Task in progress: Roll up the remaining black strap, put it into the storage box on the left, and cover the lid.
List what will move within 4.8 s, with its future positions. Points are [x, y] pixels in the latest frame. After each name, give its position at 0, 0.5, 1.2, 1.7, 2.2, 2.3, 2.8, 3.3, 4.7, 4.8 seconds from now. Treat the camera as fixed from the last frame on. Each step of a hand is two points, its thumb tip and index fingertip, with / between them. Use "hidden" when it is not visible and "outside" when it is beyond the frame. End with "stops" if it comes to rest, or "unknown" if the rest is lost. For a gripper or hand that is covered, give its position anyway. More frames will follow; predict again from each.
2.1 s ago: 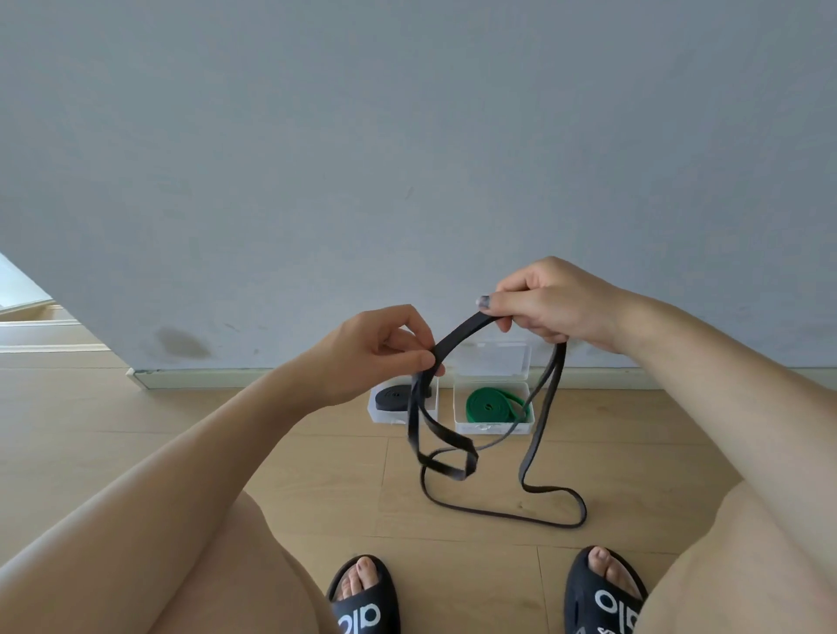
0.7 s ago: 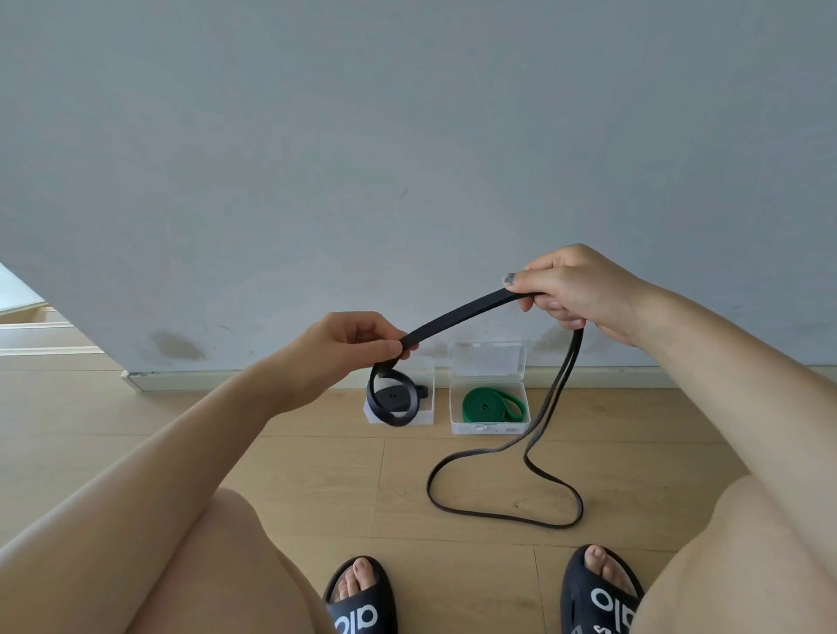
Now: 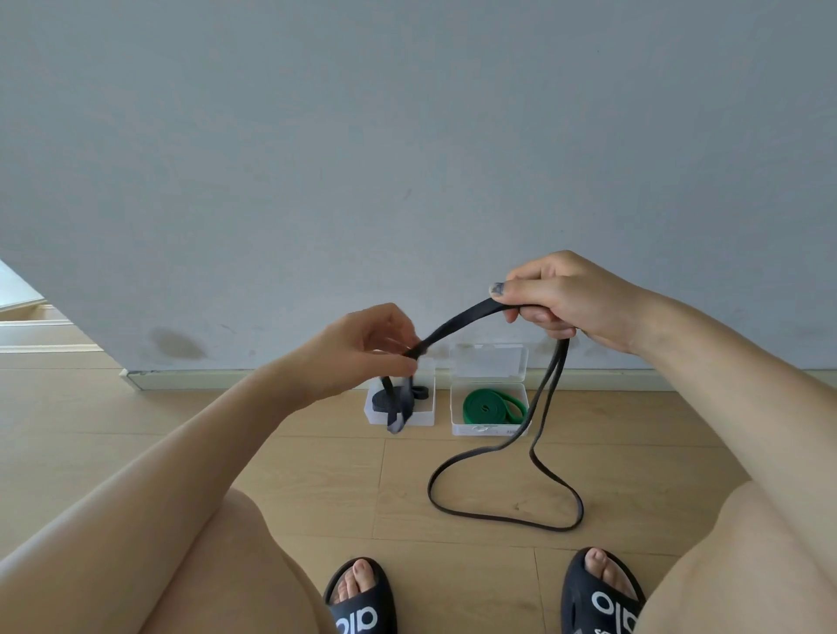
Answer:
long black strap: [471, 315] [474, 325] [471, 325] [471, 321] [473, 342] [475, 346] [459, 363] [465, 352] [450, 332] [447, 332]
left hand: [412, 367]/[412, 351] [450, 341]/[456, 346] [436, 348]/[443, 362] [427, 340]/[431, 354] [422, 358]/[431, 358] [427, 357]/[436, 357] [445, 363]/[437, 375] [429, 362]/[425, 365] [386, 410]/[383, 403] [378, 396]/[377, 392]
right hand: [493, 292]/[513, 323] [479, 306]/[505, 334] [491, 290]/[514, 318] [495, 287]/[517, 317] [503, 321]/[499, 343] [492, 326]/[475, 345] [443, 342]/[476, 362] [465, 330]/[491, 357] [463, 315]/[473, 342] [463, 317]/[473, 344]

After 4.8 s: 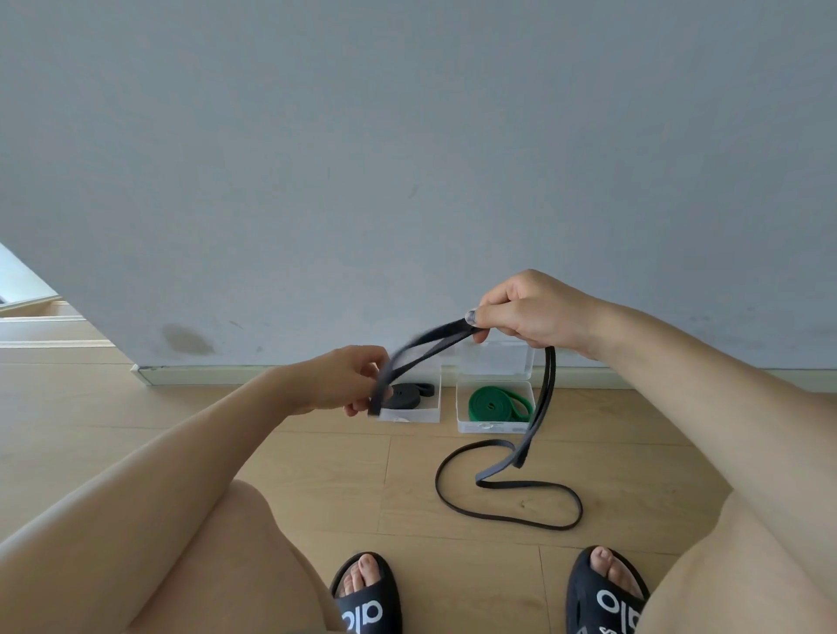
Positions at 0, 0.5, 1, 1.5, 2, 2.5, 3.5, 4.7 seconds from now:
long black strap: [452, 329] [473, 321] [464, 304] [454, 302] [459, 333] [461, 337] [417, 372] [430, 368]
left hand: [384, 392]/[383, 389] [371, 389]/[383, 396] [382, 356]/[418, 373] [407, 365]/[430, 386] [377, 375]/[370, 373] [381, 359]/[370, 358] [416, 304]/[408, 296] [457, 313]/[446, 310]
right hand: [469, 315]/[479, 341] [483, 303]/[493, 331] [480, 290]/[482, 318] [474, 289]/[476, 320] [484, 313]/[494, 340] [491, 317]/[501, 344] [468, 324]/[473, 334] [454, 313]/[464, 295]

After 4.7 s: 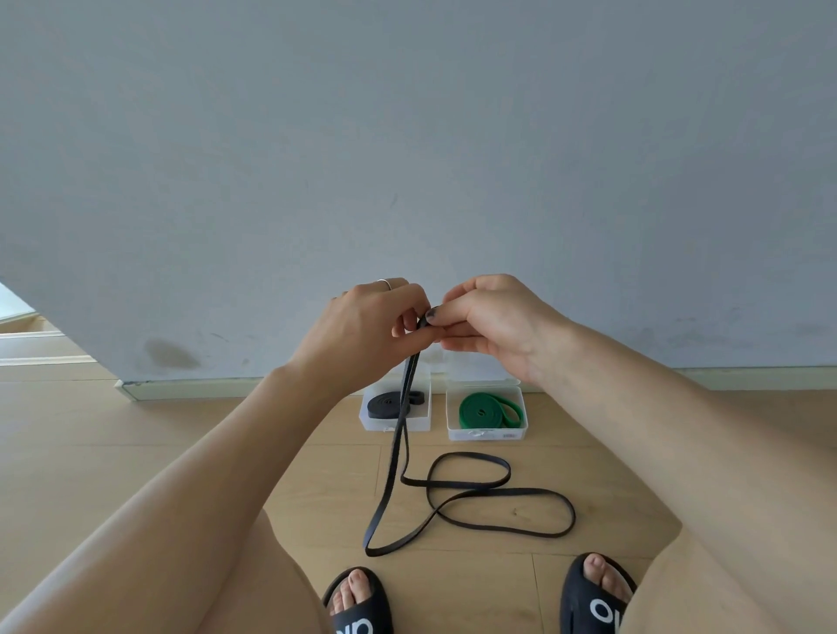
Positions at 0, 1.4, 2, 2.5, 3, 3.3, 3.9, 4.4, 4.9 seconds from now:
long black strap: [408, 382] [411, 367] [418, 372] [419, 370] [424, 362] [415, 362] stops
left hand: [435, 325]/[423, 321] [420, 302]/[409, 298] [426, 311]/[411, 300] [414, 305]/[410, 302] [426, 304]/[420, 297] [417, 301]/[412, 303] [424, 298]/[418, 292] [417, 295]/[412, 297] [415, 301]/[410, 305]
right hand: [432, 324]/[441, 305] [424, 298]/[426, 321] [418, 302]/[412, 318] [409, 307]/[416, 286] [421, 292]/[438, 289] [420, 291]/[432, 310] [420, 286]/[415, 307] [413, 290]/[435, 289] [425, 288]/[417, 297]

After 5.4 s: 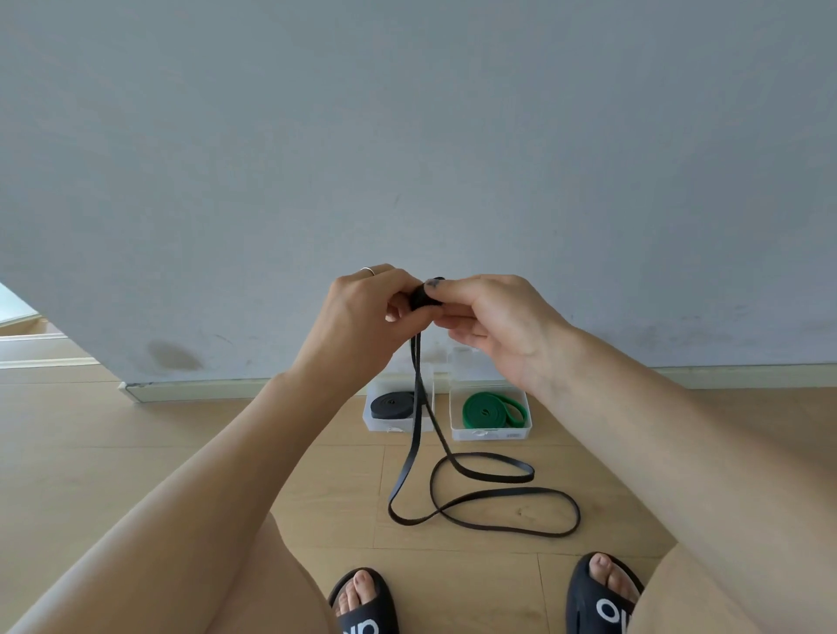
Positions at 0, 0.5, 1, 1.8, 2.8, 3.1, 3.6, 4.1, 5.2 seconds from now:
long black strap: [416, 356] [429, 344] [447, 325] [442, 325] [445, 326] [443, 320] [437, 336] [437, 342] [436, 350]
left hand: [427, 304]/[421, 303] [422, 298]/[424, 301] [408, 315]/[413, 314] [419, 318]/[418, 345] [402, 309]/[409, 323] [413, 298]/[418, 314] [423, 339]/[412, 352] [420, 346]/[412, 356] [422, 347]/[419, 355]
right hand: [426, 290]/[428, 296] [463, 241]/[434, 283] [420, 280]/[411, 342] [422, 350]/[433, 329] [428, 303]/[407, 325] [429, 304]/[415, 313] [422, 319]/[405, 344] [416, 317]/[410, 352] [409, 327]/[406, 358]

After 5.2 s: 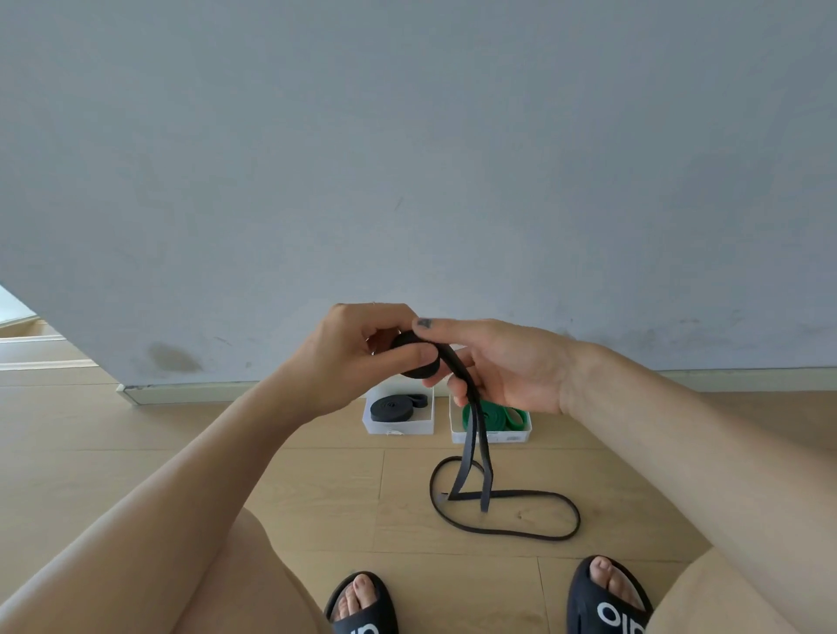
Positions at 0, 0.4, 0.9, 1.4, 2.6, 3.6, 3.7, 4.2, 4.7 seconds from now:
long black strap: [439, 353] [444, 364] [438, 361] [438, 372] [430, 363] [421, 350] [419, 342] [417, 357] [416, 358]
left hand: [426, 349]/[423, 357] [434, 364]/[421, 370] [437, 362]/[422, 365] [433, 364]/[431, 360] [427, 355]/[427, 352] [420, 325]/[426, 329] [415, 319]/[421, 320] [418, 340]/[420, 340] [420, 343]/[427, 345]
right hand: [414, 330]/[410, 360] [411, 344]/[411, 373] [414, 339]/[415, 368] [410, 348]/[419, 375] [423, 339]/[415, 363] [432, 321]/[410, 356] [430, 317]/[404, 347] [423, 321]/[405, 359] [429, 329]/[406, 355]

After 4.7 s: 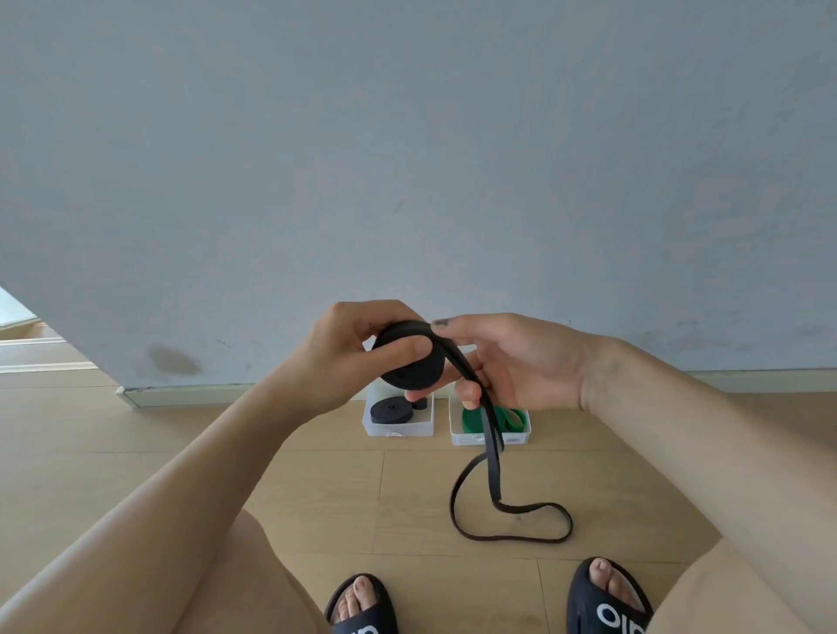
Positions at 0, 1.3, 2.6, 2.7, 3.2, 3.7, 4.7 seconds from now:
long black strap: [416, 359] [421, 364] [418, 362] [419, 361] [420, 365] [423, 383] [405, 354]
left hand: [420, 344]/[427, 346] [424, 343]/[431, 346] [423, 342]/[428, 346] [422, 344]/[427, 344] [427, 347]/[429, 344] [434, 364]/[434, 361] [418, 331]/[421, 333]
right hand: [429, 331]/[406, 357] [427, 334]/[418, 365] [425, 333]/[411, 367] [426, 338]/[413, 363] [426, 338]/[416, 366] [421, 343]/[418, 379] [442, 327]/[433, 348]

